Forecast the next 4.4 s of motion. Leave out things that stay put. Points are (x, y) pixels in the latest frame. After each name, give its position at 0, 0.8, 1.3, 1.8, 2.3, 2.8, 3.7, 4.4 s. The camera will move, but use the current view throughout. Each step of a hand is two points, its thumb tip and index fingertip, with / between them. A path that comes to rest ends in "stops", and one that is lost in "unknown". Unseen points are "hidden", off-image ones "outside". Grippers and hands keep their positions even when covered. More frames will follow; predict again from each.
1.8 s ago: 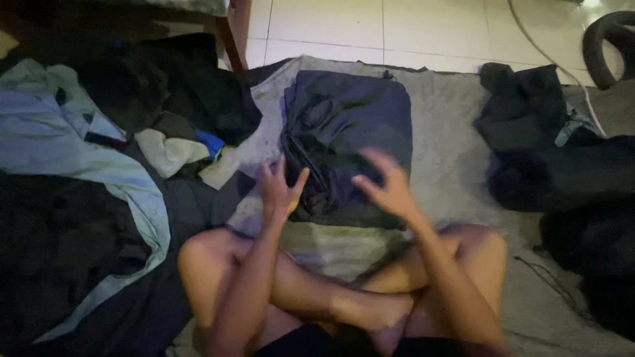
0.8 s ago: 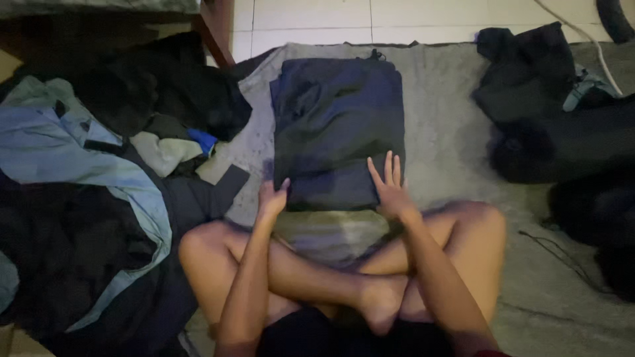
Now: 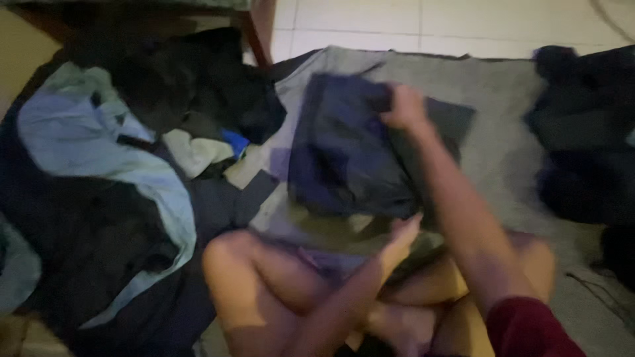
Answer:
dark navy fabric sheet: (369, 151) (381, 146) stops
dark drawstring stuff sack: (573, 121) (573, 121) (573, 121) (573, 121) (571, 122) (519, 143) (390, 185) (389, 233)
left hand: (432, 208)/(411, 217) (349, 187)/(316, 173) (335, 197)/(299, 139) (367, 203)/(360, 172) (387, 211)/(380, 160) (391, 213)/(385, 161) (373, 196)/(355, 172) (394, 251)/(381, 262)
right hand: (376, 118)/(378, 84) (397, 172)/(398, 183) (416, 160)/(417, 163) (459, 140)/(470, 128) (518, 142)/(520, 129) (460, 145)/(463, 153) (400, 198)/(409, 198) (380, 226)/(380, 221)

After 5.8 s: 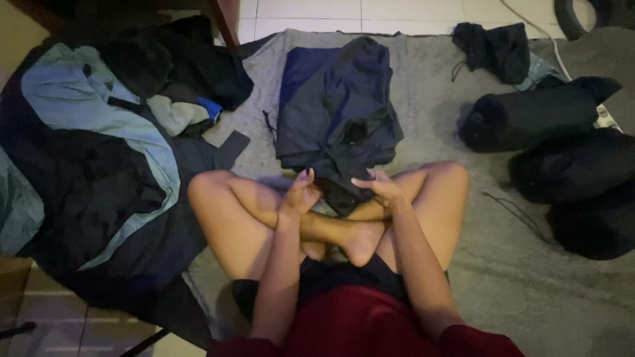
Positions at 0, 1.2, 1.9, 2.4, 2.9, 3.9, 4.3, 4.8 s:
dark drawstring stuff sack: (343, 180) (350, 155) (411, 81) (425, 98) stops
left hand: (320, 163)/(321, 166) (313, 155)/(314, 146) (373, 70)/(376, 62) (400, 132)/(405, 119) (332, 181)/(340, 143) (321, 155)/(329, 141) (322, 141)/(328, 127) (321, 140)/(325, 130)
right hand: (341, 182)/(343, 175) (392, 143)/(394, 128) (471, 82)/(466, 60) (443, 129)/(457, 115) (361, 182)/(339, 137) (357, 152)/(353, 143) (353, 140)/(352, 129) (349, 140)/(351, 132)

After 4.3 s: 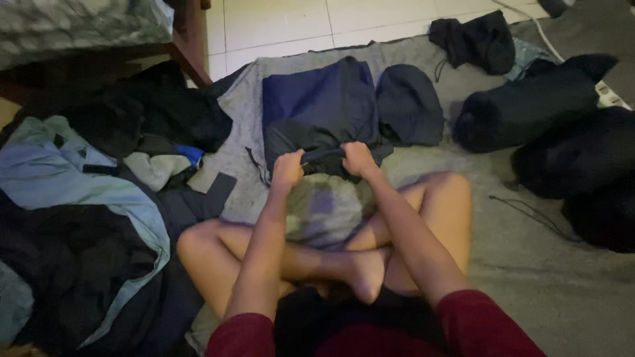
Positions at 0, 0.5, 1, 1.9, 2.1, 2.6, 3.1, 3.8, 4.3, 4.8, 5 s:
dark navy fabric sheet: (321, 121) (316, 116) (311, 136) (306, 132) (305, 131) (312, 134) (312, 143) (307, 143) (309, 141) (298, 130) (299, 124)
left hand: (305, 169)/(310, 153) (304, 167)/(307, 156) (324, 205)/(313, 174) (318, 188)/(310, 178) (317, 187)/(309, 168) (319, 193)/(303, 168) (324, 197)/(307, 190) (317, 191)/(307, 170) (317, 207)/(308, 187) (315, 199)/(304, 189) (315, 195)/(303, 188)
right hand: (337, 163)/(334, 151) (333, 163)/(334, 155) (324, 181)/(336, 180) (334, 183)/(327, 159) (325, 188)/(330, 169) (324, 180)/(331, 172) (340, 212)/(330, 175) (324, 182)/(334, 178) (344, 201)/(331, 169) (327, 175)/(331, 179) (329, 173)/(334, 176)

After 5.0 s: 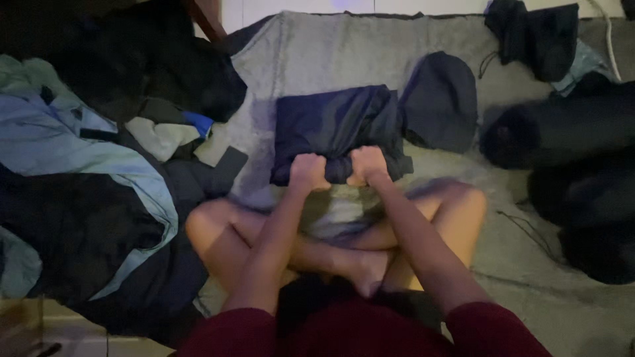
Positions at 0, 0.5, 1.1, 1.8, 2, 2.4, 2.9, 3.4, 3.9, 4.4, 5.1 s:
dark navy fabric sheet: (339, 137) (339, 143) (335, 141) (337, 138) (336, 136) (337, 148) (339, 141) (336, 138) (337, 141) (335, 135) (331, 150)
left hand: (333, 188)/(320, 176) (337, 193)/(319, 181) (324, 180)/(325, 158) (330, 181)/(319, 169) (332, 181)/(324, 158) (322, 198)/(320, 162) (334, 180)/(320, 164) (322, 182)/(322, 142) (333, 172)/(317, 152) (333, 160)/(321, 133) (328, 180)/(322, 142)
right hand: (351, 169)/(354, 171) (344, 195)/(350, 172) (343, 184)/(346, 167) (346, 184)/(349, 160) (347, 165)/(353, 163) (346, 194)/(349, 169) (362, 188)/(352, 153) (349, 171)/(353, 154) (345, 173)/(351, 157) (346, 164)/(344, 129) (335, 172)/(348, 157)

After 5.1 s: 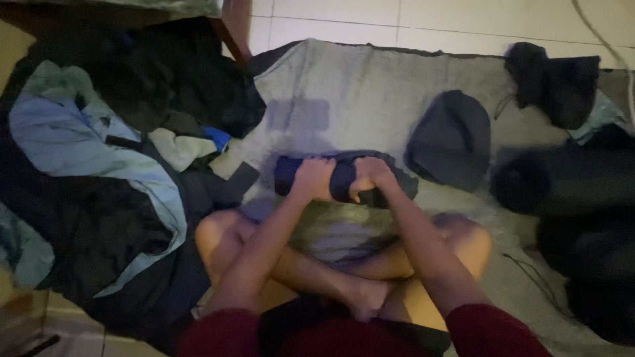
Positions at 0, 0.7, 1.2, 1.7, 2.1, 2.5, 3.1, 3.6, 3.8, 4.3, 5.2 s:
dark navy fabric sheet: (343, 178) (346, 176) (348, 172) (348, 178) (350, 195) (359, 187) (401, 169) (392, 168) (386, 167) (393, 162) (390, 177)
dark drawstring stuff sack: (450, 141) (450, 141) (450, 141) (450, 141) (450, 141) (450, 141) (450, 141) (450, 141) (450, 141) (451, 147) (296, 139)
left hand: (337, 207)/(335, 169) (339, 204)/(341, 158) (340, 194)/(343, 156) (346, 201)/(337, 171) (354, 233)/(344, 191) (355, 228)/(356, 182) (353, 179)/(338, 146) (396, 121)/(393, 106) (450, 153)/(454, 138) (444, 146)/(438, 139) (287, 178)/(287, 163)
right hand: (344, 200)/(359, 186) (341, 187)/(349, 165) (339, 168)/(351, 151) (364, 191)/(385, 188) (351, 182)/(352, 183) (344, 199)/(350, 170) (398, 162)/(421, 170) (379, 158)/(410, 170) (393, 157)/(413, 166) (423, 159)/(421, 163) (386, 166)/(403, 178)

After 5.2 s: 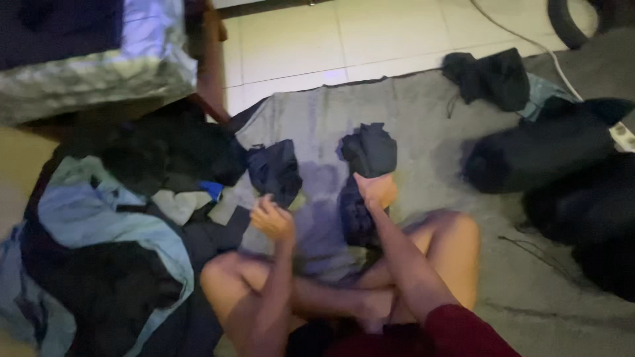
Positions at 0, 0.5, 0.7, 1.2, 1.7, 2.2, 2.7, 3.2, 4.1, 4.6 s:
dark navy fabric sheet: (365, 185) (354, 194) (356, 193) (351, 194) (319, 219) (337, 199) (340, 201) (342, 200) (338, 210) (352, 226)
dark drawstring stuff sack: (275, 173) (269, 168) (274, 172) (283, 171) (289, 164) (278, 187) (294, 146) (296, 145) (288, 161) (310, 182)
left hand: (272, 206)/(269, 193) (297, 171)/(269, 156) (294, 183)/(297, 186) (283, 190)/(284, 163) (290, 195)/(291, 156) (266, 196)/(289, 168) (293, 186)/(286, 157) (307, 173)/(298, 167) (347, 181)/(355, 187) (327, 216)/(327, 206)
right hand: (358, 176)/(378, 184) (341, 188)/(373, 189) (342, 188)/(376, 186) (340, 189)/(377, 167) (332, 241)/(299, 190) (318, 215)/(330, 181) (322, 193)/(349, 176) (321, 193)/(346, 175) (302, 198)/(327, 176) (311, 227)/(337, 221)

